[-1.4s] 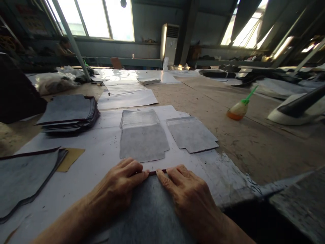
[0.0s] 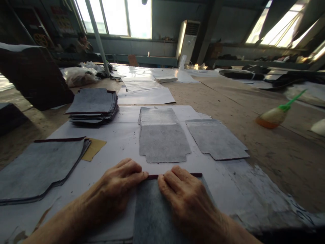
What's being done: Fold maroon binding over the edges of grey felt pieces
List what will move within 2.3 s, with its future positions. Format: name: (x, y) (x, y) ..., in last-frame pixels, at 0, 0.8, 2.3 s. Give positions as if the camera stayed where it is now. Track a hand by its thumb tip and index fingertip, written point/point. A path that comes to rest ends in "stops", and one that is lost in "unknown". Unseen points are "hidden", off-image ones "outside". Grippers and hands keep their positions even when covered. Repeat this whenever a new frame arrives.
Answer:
grey felt piece with maroon edge: (170, 213) (171, 210) (101, 200)
left hand: (136, 178)/(154, 176) (128, 195)/(144, 191) (63, 193)/(77, 194)
right hand: (167, 187)/(156, 186) (166, 188)/(148, 178) (121, 171)/(130, 183)

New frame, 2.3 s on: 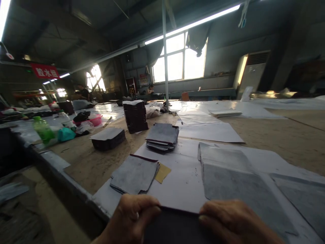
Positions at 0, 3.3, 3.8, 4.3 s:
grey felt piece with maroon edge: (175, 230) (136, 170) stops
grey felt piece with maroon edge: (244, 197) hidden hidden outside

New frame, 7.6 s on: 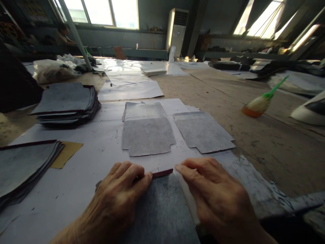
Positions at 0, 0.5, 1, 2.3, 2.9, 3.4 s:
grey felt piece with maroon edge: (150, 213) (150, 214) (140, 216) (129, 218) (130, 218) (124, 211)
left hand: (141, 181)/(154, 178) (135, 184)/(150, 175) (114, 186)/(135, 176) (100, 188)/(117, 181) (87, 193)/(111, 179) (94, 234)/(111, 219)
right hand: (189, 174)/(174, 169) (173, 188)/(155, 175) (165, 190)/(148, 175) (139, 190)/(126, 184) (131, 194)/(118, 197) (129, 190)/(110, 190)

